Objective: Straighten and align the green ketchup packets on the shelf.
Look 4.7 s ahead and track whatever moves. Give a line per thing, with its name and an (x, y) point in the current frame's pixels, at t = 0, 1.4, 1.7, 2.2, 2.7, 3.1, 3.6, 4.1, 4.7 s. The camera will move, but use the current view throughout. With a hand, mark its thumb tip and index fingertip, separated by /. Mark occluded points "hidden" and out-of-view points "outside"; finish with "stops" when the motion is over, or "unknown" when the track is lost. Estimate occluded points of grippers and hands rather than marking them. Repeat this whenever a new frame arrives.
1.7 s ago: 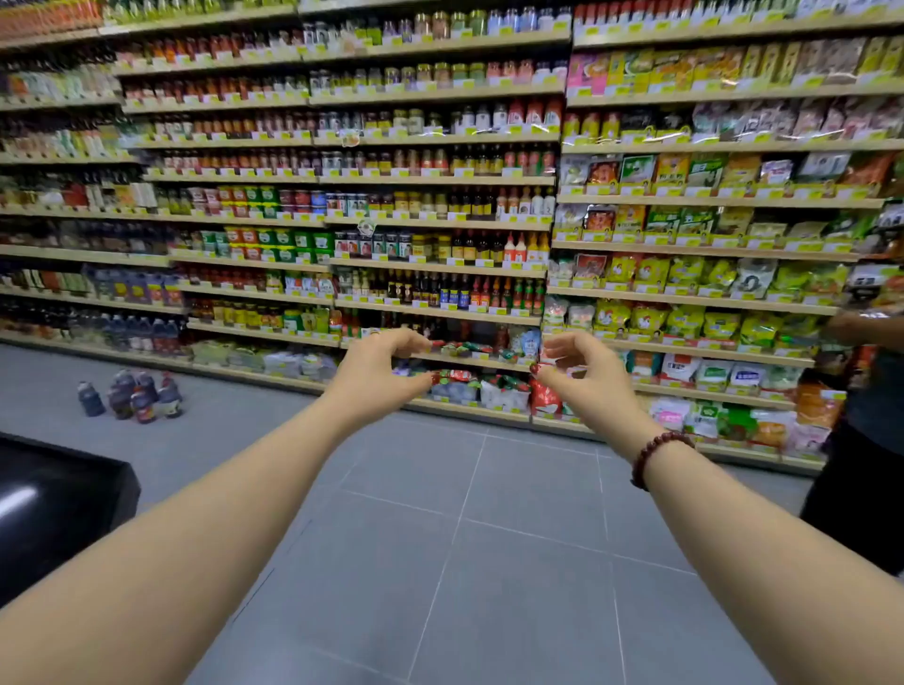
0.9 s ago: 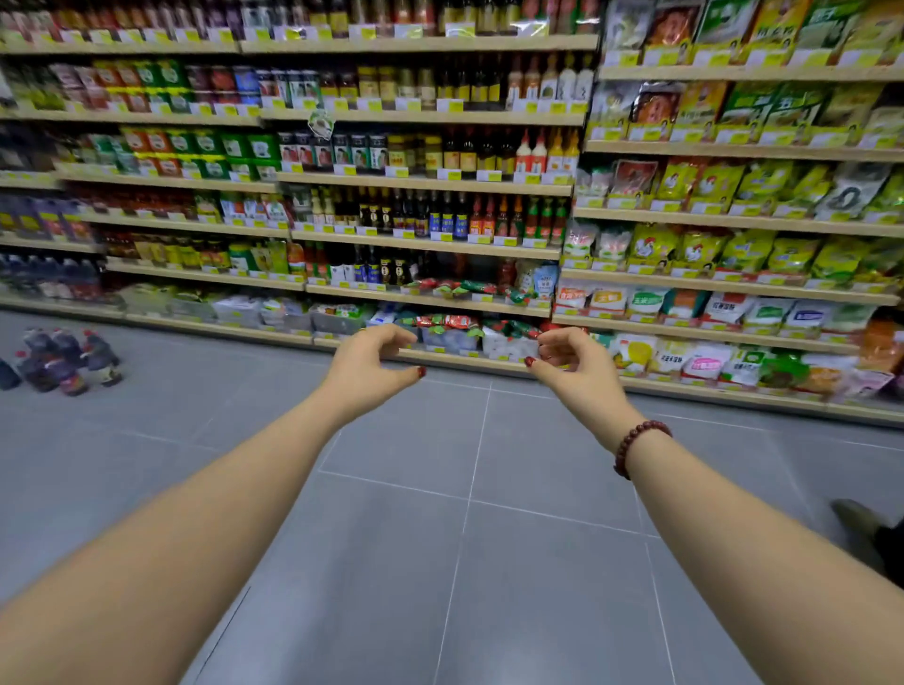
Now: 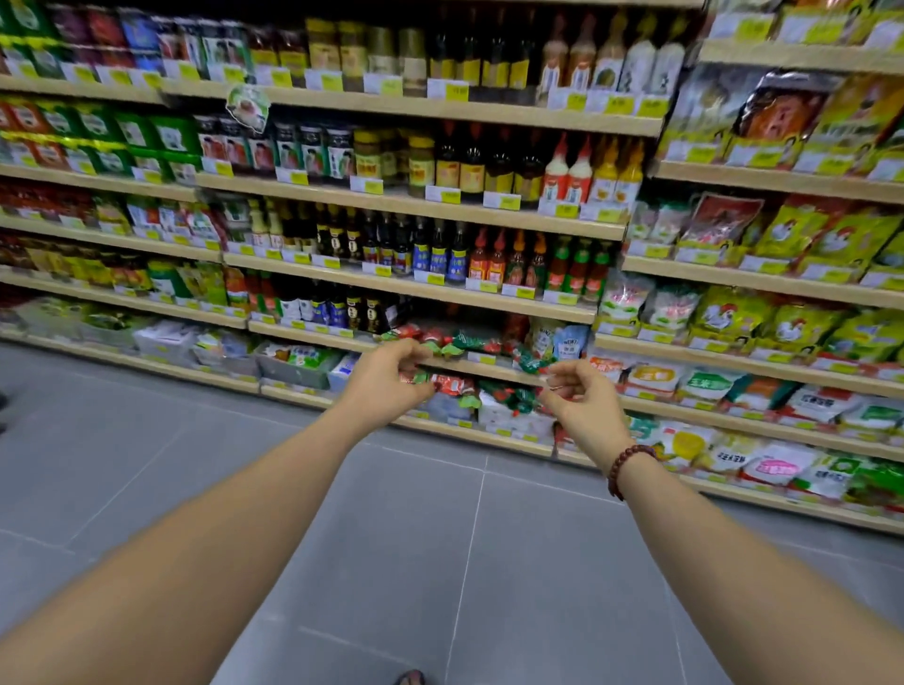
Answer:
red ketchup pouch with light green top: hidden hidden hidden (512, 317) (512, 317) (512, 317) (512, 317) (512, 318) (495, 309)
left hand: (431, 385)/(430, 357) (448, 311)/(450, 304) (454, 323)/(457, 314) (456, 330)/(456, 318) (462, 339)/(466, 331) (471, 327)/(474, 320) (506, 311)/(503, 298) (515, 315)/(513, 310) (498, 302)/(497, 298)
right hand: (538, 391)/(544, 375) (476, 312)/(480, 306) (480, 332)/(483, 324) (475, 338)/(481, 329) (479, 345)/(483, 337) (482, 341)/(486, 334) (482, 351)/(489, 348) (484, 351)/(488, 353) (487, 353)/(488, 355)

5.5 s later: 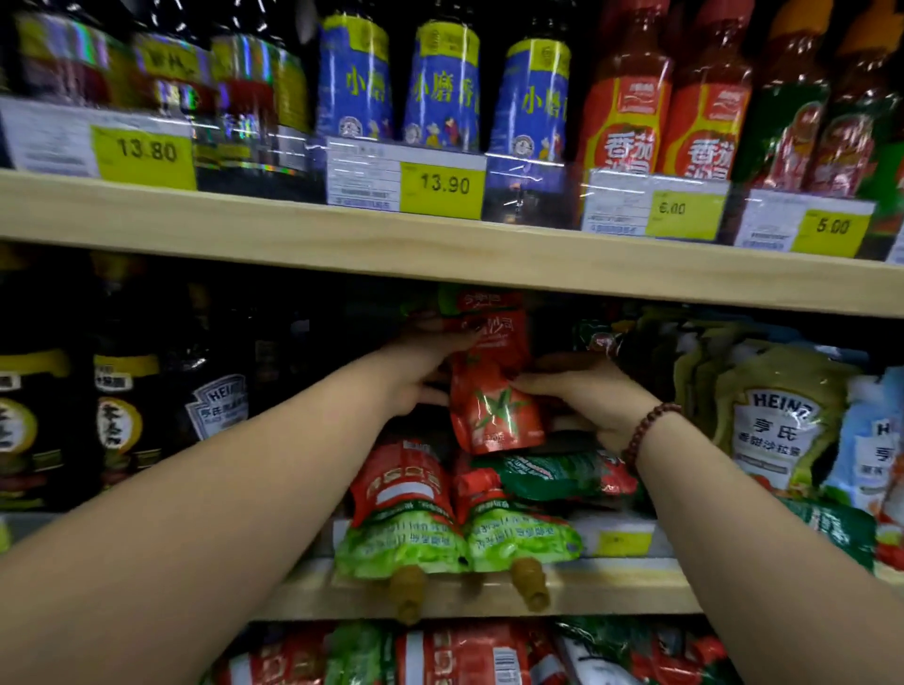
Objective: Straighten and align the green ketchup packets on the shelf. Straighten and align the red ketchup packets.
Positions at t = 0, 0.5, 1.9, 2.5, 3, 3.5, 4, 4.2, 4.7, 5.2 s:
red ketchup pouch with light green top: (492, 374) (457, 367) (372, 376) (343, 369) stops
dark green ketchup pouch with red cap: (554, 476) (554, 476) (554, 476) (554, 476) (554, 476) (554, 476) (531, 476) (537, 475) (566, 436) (570, 433)
left hand: (489, 330)/(478, 326) (406, 393)/(394, 374) (370, 502)/(360, 469) (365, 492)/(360, 465) (352, 483)/(361, 466) (375, 456)/(374, 453) (447, 456)/(447, 450) (456, 436)/(457, 435) (490, 444)/(485, 413) (552, 414)/(544, 402)
right hand: (506, 383)/(514, 366) (464, 385)/(474, 364) (373, 405)/(375, 373) (346, 393)/(346, 364) (402, 419)/(397, 393) (530, 494)/(509, 462) (554, 525)/(513, 452) (565, 496)/(546, 447) (581, 406)/(569, 401) (582, 402)/(567, 405)

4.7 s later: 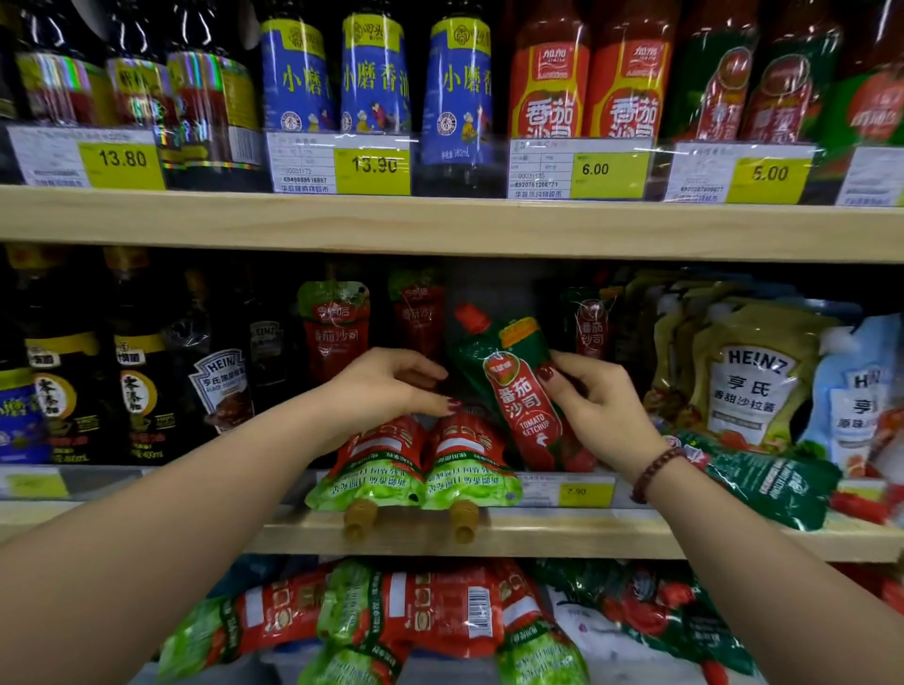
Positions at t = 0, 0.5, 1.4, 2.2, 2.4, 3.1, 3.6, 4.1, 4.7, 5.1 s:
dark green ketchup pouch with red cap: (520, 394) (528, 391) (560, 382) (602, 358) (618, 353) (627, 359) (609, 348) stops
dark green ketchup pouch with red cap: (751, 480) (751, 480) (751, 480) (751, 480) (751, 480) (751, 480) (751, 480) (733, 470) (725, 441) (717, 413)
left hand: (453, 403)/(453, 376) (513, 375)/(511, 365) (555, 360)/(545, 347) (602, 362)/(580, 340) (613, 363)/(597, 342) (605, 330)/(582, 344) (587, 346)/(571, 354) (673, 451)/(677, 406) (691, 466)/(703, 403) (677, 417)/(672, 410)
right hand: (537, 366)/(520, 361) (541, 363)/(523, 365) (534, 488)/(566, 482) (538, 481)/(568, 480) (536, 478)/(573, 477) (538, 478)/(571, 479) (560, 474)/(578, 463) (723, 511)/(737, 436) (780, 461)/(771, 430) (773, 407)/(846, 339)

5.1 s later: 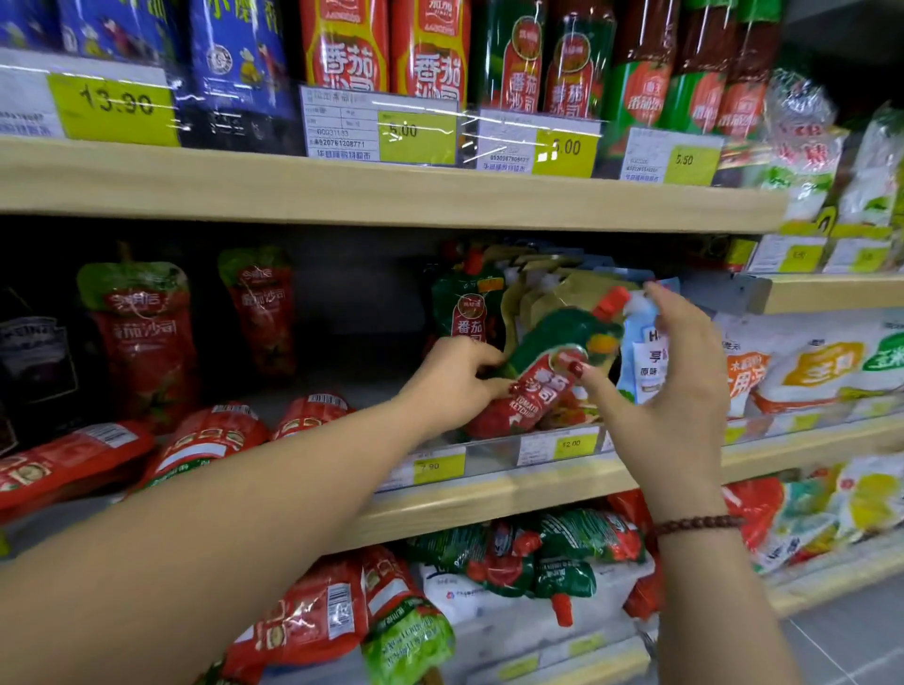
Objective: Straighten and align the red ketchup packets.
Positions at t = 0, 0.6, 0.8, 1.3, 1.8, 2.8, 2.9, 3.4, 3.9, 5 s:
dark green ketchup pouch with red cap: (544, 374) (493, 355) (476, 359) (481, 351) (498, 361) stops
red ketchup pouch with light green top: (309, 419) (309, 419) (309, 419) (309, 419) (309, 419) (309, 419) (309, 419) (266, 465) (303, 402) (294, 331)
left hand: (516, 382)/(512, 377) (483, 369)/(484, 349) (487, 345)/(476, 336) (490, 329)/(474, 324) (516, 341)/(498, 335) (385, 322)/(385, 316) (347, 328)/(350, 320) (262, 401)/(275, 390) (272, 411)/(305, 333) (294, 366)/(293, 332)
right hand: (582, 364)/(631, 299) (491, 397)/(493, 386) (482, 398)/(485, 383) (500, 443)/(522, 434) (500, 446)/(521, 436) (433, 444)/(445, 415) (401, 458)/(410, 413) (318, 491)/(270, 436) (347, 397)/(347, 377) (334, 471)/(351, 471)

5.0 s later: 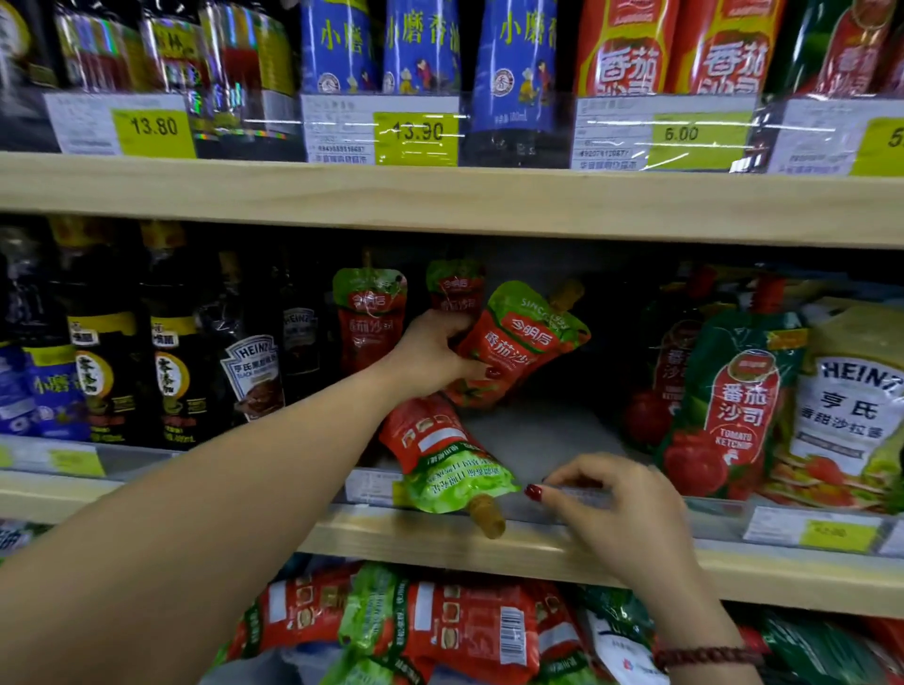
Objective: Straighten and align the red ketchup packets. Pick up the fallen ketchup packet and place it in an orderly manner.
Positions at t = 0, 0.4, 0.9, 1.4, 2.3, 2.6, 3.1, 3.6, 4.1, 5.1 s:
red ketchup pouch with light green top: (514, 343) (457, 324) (464, 343) (464, 346) (465, 344) (440, 286) stops
red ketchup pouch with light green top: (441, 455) (441, 455) (441, 455) (441, 455) (441, 455) (441, 455) (431, 460) (445, 411) (440, 392) (442, 363)
left hand: (491, 375)/(492, 342) (462, 348)/(458, 323) (466, 367)/(465, 343) (459, 351)/(456, 340) (437, 341)/(430, 343) (417, 352)/(421, 346) (393, 404)/(405, 407) (444, 450)/(442, 396) (446, 423)/(445, 416) (422, 469)/(415, 473)
right hand: (529, 490)/(545, 496) (529, 491)/(546, 499) (529, 482)/(545, 493) (524, 481)/(545, 500) (524, 488)/(542, 500) (500, 520)/(509, 425) (487, 492)/(447, 446) (453, 377)/(443, 352) (449, 439)/(456, 389) (450, 402)/(462, 367)

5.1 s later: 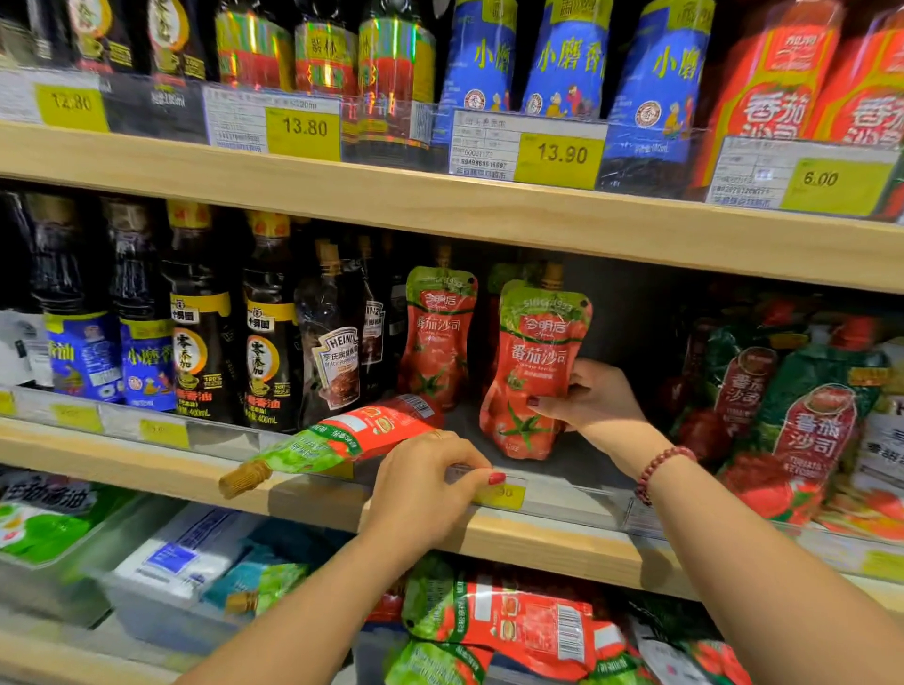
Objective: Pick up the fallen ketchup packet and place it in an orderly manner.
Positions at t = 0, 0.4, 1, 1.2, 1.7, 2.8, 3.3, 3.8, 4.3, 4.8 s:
red ketchup pouch with light green top: (353, 436) (353, 436) (353, 436) (353, 436) (342, 445) (428, 362) (417, 354) (422, 367) (424, 359) (425, 360)
left hand: (500, 470)/(492, 472) (500, 470)/(492, 474) (498, 468)/(495, 466) (478, 481)/(480, 456) (369, 514)/(378, 507) (442, 410)/(419, 355) (431, 393)/(401, 334) (424, 401)/(398, 359) (410, 405)/(405, 301) (402, 404)/(403, 304)
right hand: (520, 407)/(532, 373) (518, 406)/(533, 372) (526, 416)/(561, 373) (544, 403)/(568, 377) (355, 472)/(352, 390) (432, 355)/(432, 355) (458, 475)/(472, 457) (471, 469)/(475, 469) (471, 471)/(475, 472) (478, 484)/(479, 468)

